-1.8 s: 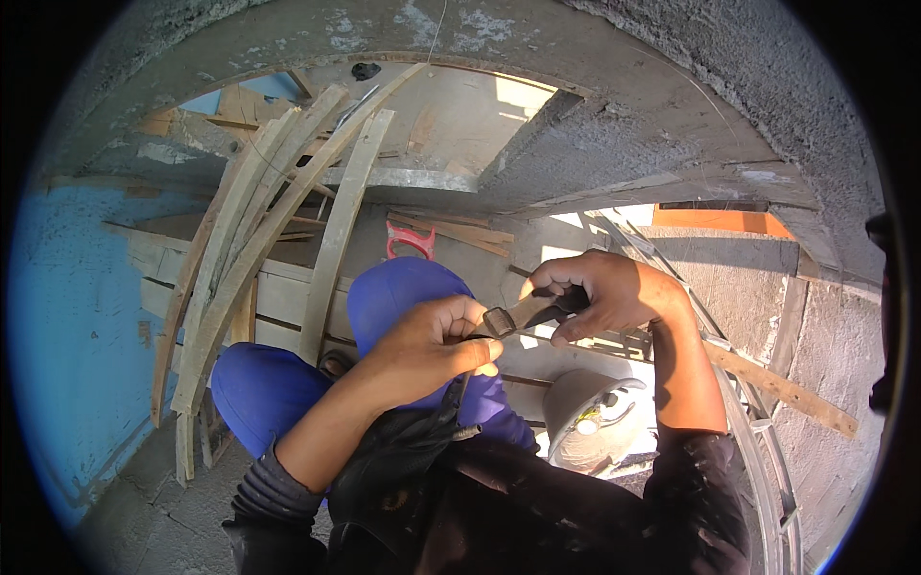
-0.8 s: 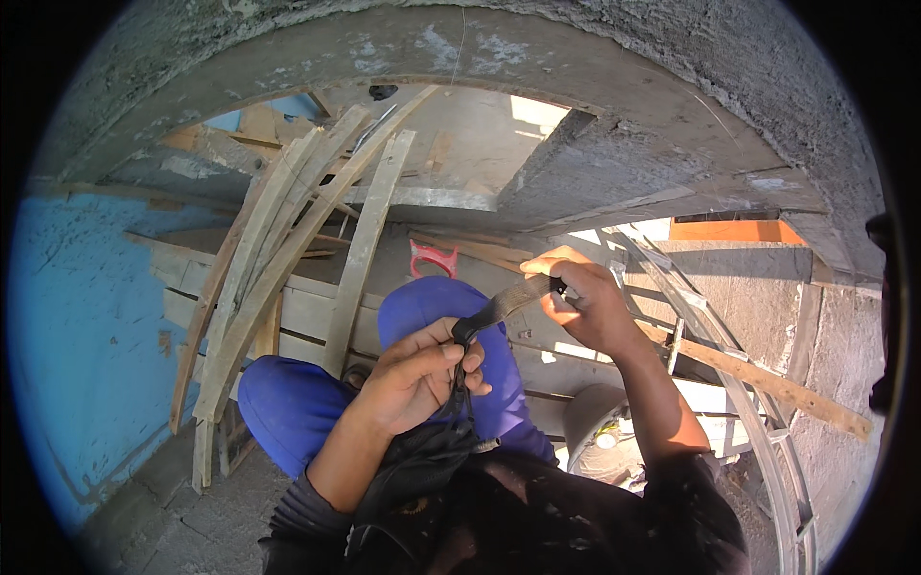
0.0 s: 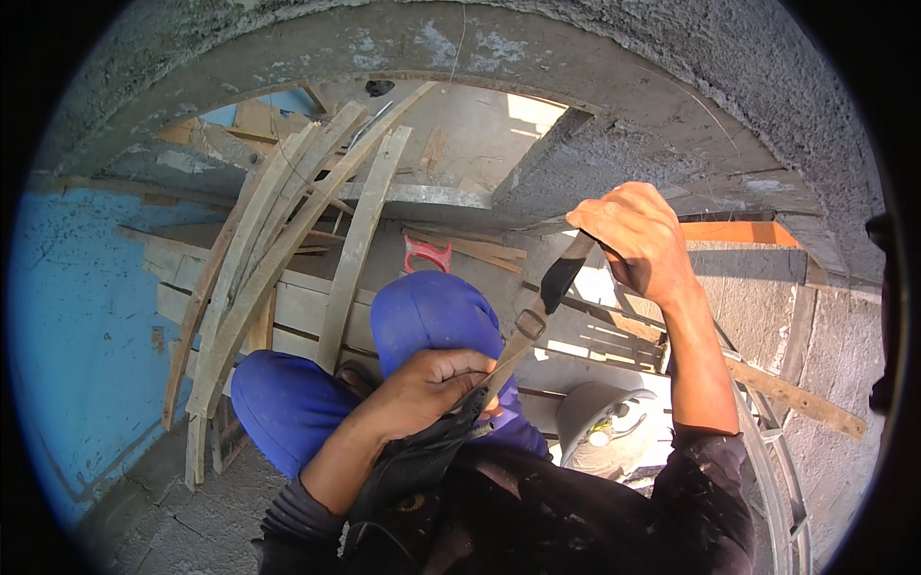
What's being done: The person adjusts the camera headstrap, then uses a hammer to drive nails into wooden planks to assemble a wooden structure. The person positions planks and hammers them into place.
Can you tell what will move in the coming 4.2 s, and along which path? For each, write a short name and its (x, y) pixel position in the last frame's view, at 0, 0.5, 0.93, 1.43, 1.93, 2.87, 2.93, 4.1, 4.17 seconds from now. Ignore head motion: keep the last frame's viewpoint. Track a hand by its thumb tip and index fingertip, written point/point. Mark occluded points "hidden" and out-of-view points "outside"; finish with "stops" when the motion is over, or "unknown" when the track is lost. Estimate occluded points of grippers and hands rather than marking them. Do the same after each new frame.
black waist bag with buckle strap: (424, 450) (419, 452) (414, 438) (410, 442) (402, 435) hidden hidden hidden hidden
left hand: (482, 372)/(498, 378) (468, 380)/(482, 393) (500, 285)/(513, 266) (515, 277)/(529, 283) (355, 228)/(390, 227) unknown
right hand: (602, 237)/(580, 218) (608, 232)/(579, 214) (580, 213)/(573, 193) (565, 204)/(565, 181) (550, 377)/(549, 383) outside outside unknown

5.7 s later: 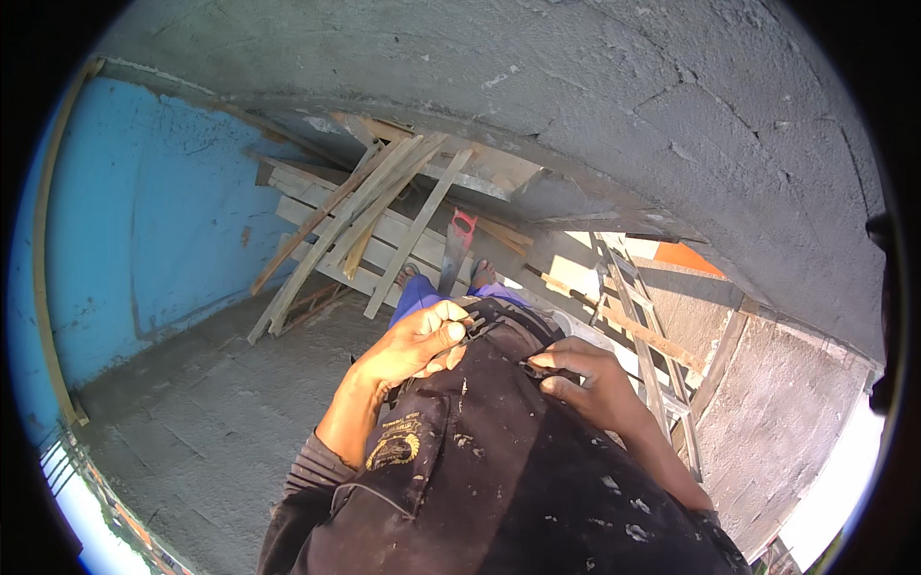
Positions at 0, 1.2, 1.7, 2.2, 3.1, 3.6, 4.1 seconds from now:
black waist bag with buckle strap: (486, 323) (501, 339) (502, 351) hidden hidden hidden hidden
left hand: (465, 321)/(469, 332) (492, 323)/(494, 333) (491, 369)/(485, 341) (458, 352)/(454, 346) (436, 354)/(438, 347) (413, 370)/(409, 372) (382, 333)/(380, 338)
right hand: (542, 384)/(540, 369) (512, 359)/(509, 317) (537, 362)/(533, 333) (526, 339)/(520, 322) (537, 294)/(534, 273) unknown

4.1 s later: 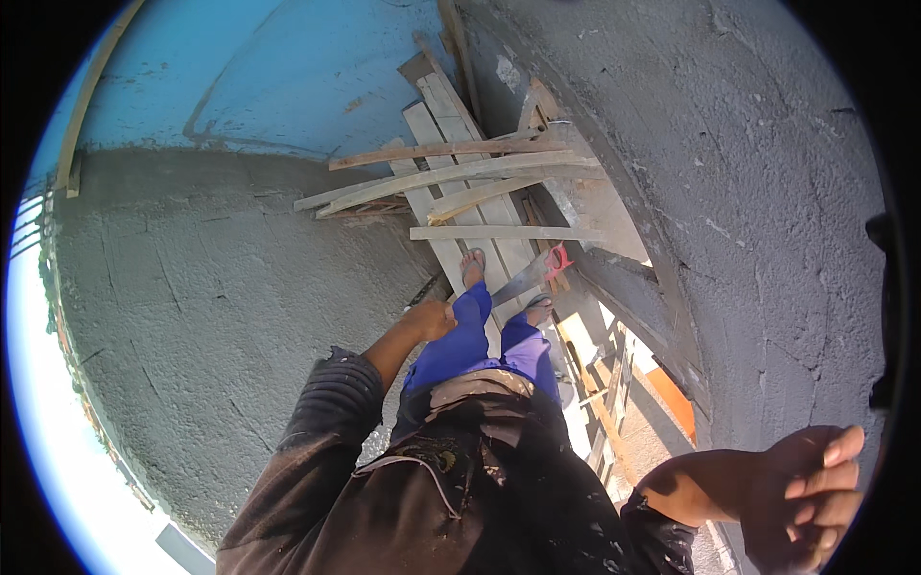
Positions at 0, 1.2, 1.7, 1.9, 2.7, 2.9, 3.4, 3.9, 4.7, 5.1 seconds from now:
hand saw with red handle: (532, 275) (532, 275) (533, 273) (530, 276) (568, 294) (580, 283) (550, 261) (552, 256) (558, 257) (565, 250)
straight pale wooden plank: (507, 233) (507, 233) (507, 233) (507, 233) (518, 235) (525, 237) (520, 237) (543, 239) (559, 242) (564, 234)
left hand: (459, 326)/(449, 324) (474, 248)/(471, 245) (492, 203)/(495, 187) (495, 209)/(498, 194) (494, 243)/(499, 227) (509, 246)/(513, 230) (500, 245)/(501, 227) (509, 244)/(510, 229) (505, 242)/(506, 228) (531, 209)/(524, 209)
right hand: (814, 471)/(816, 449) (563, 302)/(565, 296) (549, 284)/(546, 267) (551, 286)/(549, 268) (610, 315)/(611, 307) (624, 322)/(628, 319) (567, 306)/(570, 295) (569, 294)/(576, 271) (560, 278)/(565, 261) (567, 283)/(572, 266)

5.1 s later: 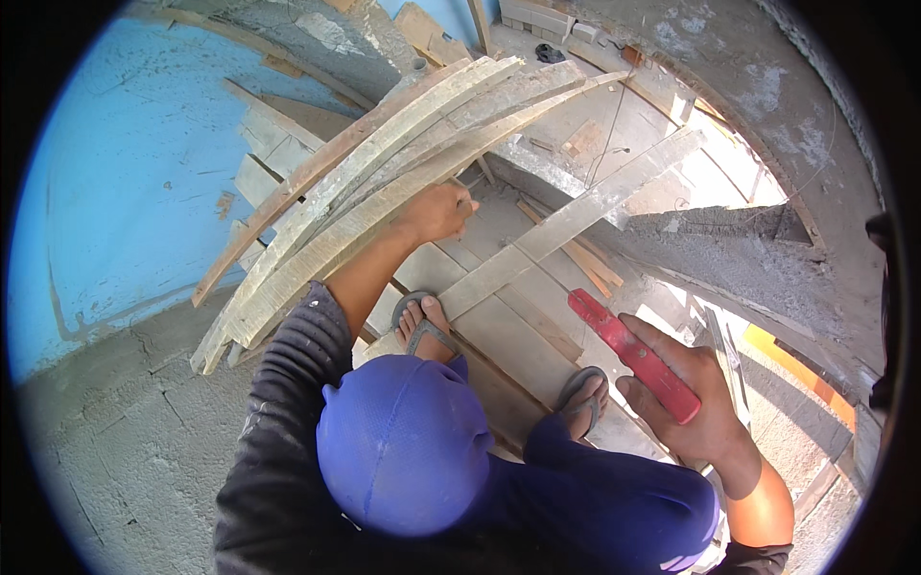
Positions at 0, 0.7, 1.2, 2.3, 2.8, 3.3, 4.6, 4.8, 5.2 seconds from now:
hand saw with red handle: (576, 299) (474, 225) (466, 209) (461, 207) (464, 200) (476, 222) (530, 286) (543, 302) (524, 270)
straight pale wooden plank: (554, 233) (575, 200) (578, 199) stops
left hand: (474, 209)/(464, 217) (584, 237)/(562, 229) (591, 243)/(567, 231) (588, 248)/(568, 232) stops
right hand: (625, 390)/(624, 321) (554, 345)/(554, 288) (539, 305)/(537, 251) (521, 286)/(517, 237) (540, 292)/(533, 246) (543, 318)/(538, 261) (610, 412)/(602, 355) (640, 455)/(623, 384) (611, 404)/(604, 342)

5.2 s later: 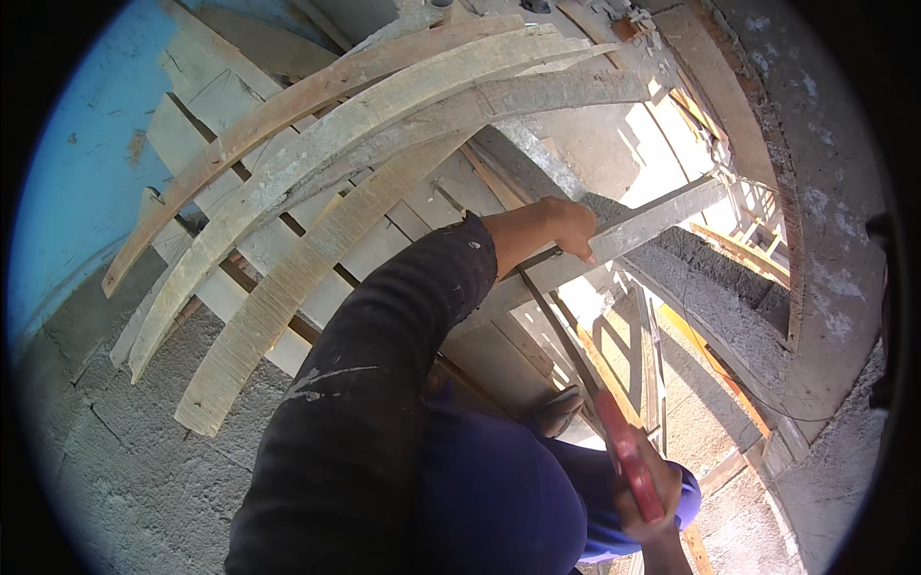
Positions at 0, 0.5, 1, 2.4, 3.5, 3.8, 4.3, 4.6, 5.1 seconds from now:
hand saw with red handle: (590, 377) (559, 323) (534, 282) (594, 403) (595, 427) (526, 282) (533, 287) (589, 404) (532, 295)
right hand: (620, 473)/(624, 422) (593, 416)/(594, 367) (565, 375)/(565, 327) (634, 503)/(643, 456) (629, 506)/(637, 466) (549, 348)/(554, 302) (576, 372)/(579, 329) (631, 497)/(634, 454) (568, 382)/(573, 331)

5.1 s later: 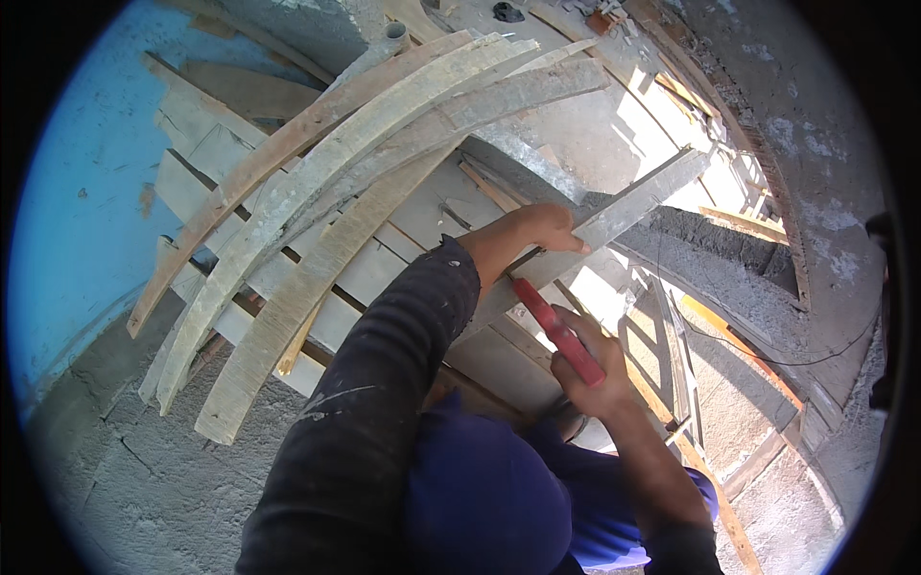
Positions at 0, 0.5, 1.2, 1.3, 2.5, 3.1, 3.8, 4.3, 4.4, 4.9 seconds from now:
hand saw with red handle: (528, 296) (514, 285) (520, 292) (542, 308) (655, 519) (670, 480) (670, 480) hidden hidden hidden
straight pale wooden plank: (599, 229) (596, 230) (589, 227) (571, 224) (642, 299) (671, 412) (670, 485) (660, 448) (691, 452) hidden
left hand: (586, 257)/(552, 240) (586, 257)/(552, 237) (581, 249)/(553, 228) (570, 242)/(544, 226) (565, 309)/(579, 283) (637, 383)/(665, 359) (515, 297)/(519, 249) (441, 308)/(432, 277) (422, 308)/(410, 281) (433, 407)/(429, 394)
right hand: (567, 375)/(566, 323) (548, 345)/(542, 295) (545, 335)/(541, 290) (583, 382)/(579, 333) (645, 542)/(661, 530) (661, 522)/(668, 522) (638, 509)/(641, 511) (663, 490)/(667, 488) (692, 466)/(698, 460) (515, 324)/(500, 287)

